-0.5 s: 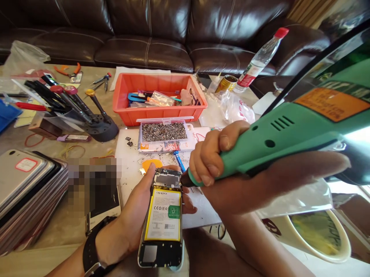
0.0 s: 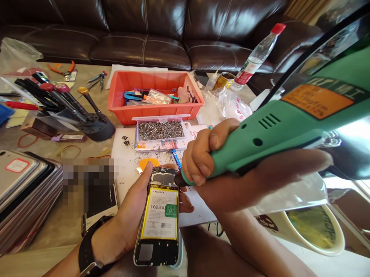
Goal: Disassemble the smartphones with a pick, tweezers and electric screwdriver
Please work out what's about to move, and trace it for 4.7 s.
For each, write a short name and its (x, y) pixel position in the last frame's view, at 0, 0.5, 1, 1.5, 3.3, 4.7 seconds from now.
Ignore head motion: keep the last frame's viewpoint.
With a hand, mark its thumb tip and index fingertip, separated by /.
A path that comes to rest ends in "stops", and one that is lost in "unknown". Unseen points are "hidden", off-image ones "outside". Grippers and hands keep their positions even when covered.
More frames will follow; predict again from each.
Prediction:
green electric screwdriver: (269, 132) (275, 131) (279, 131) (274, 136) (276, 125) (271, 125)

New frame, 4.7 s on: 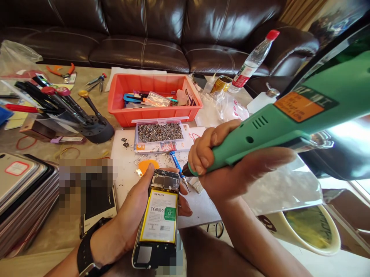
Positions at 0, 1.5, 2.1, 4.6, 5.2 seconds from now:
green electric screwdriver: (263, 129) hidden (244, 116) hidden hidden
left hand: (157, 167)/(179, 177) (154, 167)/(187, 187) (154, 165)/(186, 192) (153, 166)/(185, 195) (153, 167)/(182, 195)

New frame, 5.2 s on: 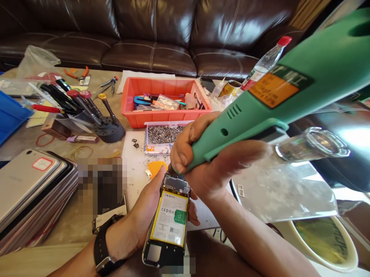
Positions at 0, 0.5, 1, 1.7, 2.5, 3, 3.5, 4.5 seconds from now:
opened smartphone with yellow-edged battery: (169, 220) (170, 218) (164, 198) (177, 156) (182, 159) (158, 199) (165, 211) (170, 222)
green electric screwdriver: (249, 114) (288, 113) (259, 142) (251, 154) (255, 163) stops
black tweezers with green label: hidden hidden (227, 152) (227, 152) (227, 152) (231, 144) (236, 135) (207, 161)
left hand: (162, 168)/(192, 198) (164, 168)/(191, 182) (162, 149)/(180, 157) (194, 156)/(182, 148) (189, 154)/(179, 138) (181, 150)/(181, 147) (163, 158)/(192, 175) (167, 166)/(198, 196)

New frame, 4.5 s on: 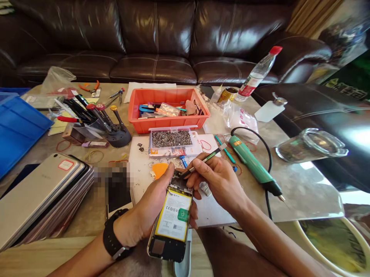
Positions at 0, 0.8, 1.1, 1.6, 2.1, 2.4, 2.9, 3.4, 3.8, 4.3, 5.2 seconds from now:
opened smartphone with yellow-edged battery: (173, 216) (174, 211) (172, 211) (172, 209) (172, 209) (171, 207) (174, 209) stops
black tweezers with green label: (204, 160) (200, 163) (200, 164) (202, 164) (214, 169) (217, 178) (205, 162) (202, 161) (216, 175) (221, 165) (215, 164)
left hand: (170, 167)/(198, 193) (170, 165)/(196, 187) (172, 167)/(195, 192) (173, 166)/(196, 182) (172, 165)/(193, 183) (174, 166)/(191, 174) (190, 189)/(193, 187) (190, 188)/(194, 186) (184, 176)/(194, 180) (188, 186)/(195, 185) (191, 189)/(194, 179)
right hand: (190, 159)/(188, 172) (189, 161)/(187, 172) (191, 162)/(189, 172) (194, 160)/(191, 170) (206, 167)/(199, 174) (198, 179)/(193, 184) (200, 158)/(196, 168) (194, 155)/(193, 171) (207, 177)/(196, 182) (216, 160)/(207, 169) (202, 165)/(201, 169)

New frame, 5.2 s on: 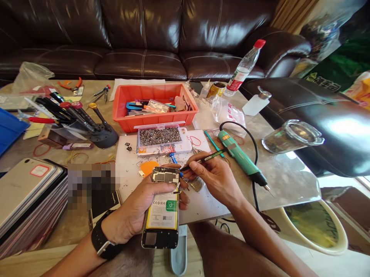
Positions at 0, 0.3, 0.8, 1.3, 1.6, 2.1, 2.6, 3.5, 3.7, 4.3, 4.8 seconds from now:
black tweezers with green label: (202, 160) (204, 159) (192, 155) (201, 155) (198, 154) (199, 154) (197, 158) (195, 158) (198, 157) (195, 158) (198, 156)
left hand: (178, 187)/(182, 177) (177, 187)/(182, 184) (179, 187)/(184, 187) (177, 186)/(184, 183) (179, 187)/(184, 188) (177, 184)/(182, 187) (175, 184)/(183, 185) (174, 182)/(182, 180) stops
right hand: (189, 162)/(189, 166) (190, 162)/(188, 166) (184, 154)/(186, 165) (191, 158)/(188, 164) (188, 156)/(187, 165) (188, 155)/(186, 164) (188, 155)/(187, 165) (185, 155)/(184, 167) (189, 158)/(185, 167) (187, 154)/(185, 164) (186, 154)/(188, 165)

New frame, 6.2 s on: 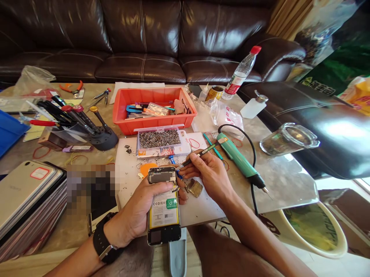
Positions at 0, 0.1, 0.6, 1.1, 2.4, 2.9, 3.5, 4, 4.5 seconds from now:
opened smartphone with yellow-edged battery: (164, 205) (164, 206) (166, 203) (167, 201) (165, 201) (166, 198) (166, 198) (166, 202) (166, 203)
black tweezers with green label: (199, 155) (199, 155) (200, 153) (191, 153) (193, 152) (191, 154) (191, 154) (190, 153) (190, 149)
left hand: (179, 184)/(181, 180) (178, 184)/(181, 181) (182, 181)/(182, 180) (181, 179)/(178, 175) (177, 180)/(178, 176) (177, 175)/(176, 162) (177, 176)/(174, 161) (179, 179)/(180, 170) (178, 179)/(180, 166)
right hand: (189, 152)/(185, 163) (190, 152)/(186, 162) (183, 157)/(184, 164) (177, 158)/(180, 169) (182, 147)/(181, 160) (181, 151)/(180, 162) (182, 150)/(180, 161) (183, 148)/(180, 159) (171, 163)/(174, 167)

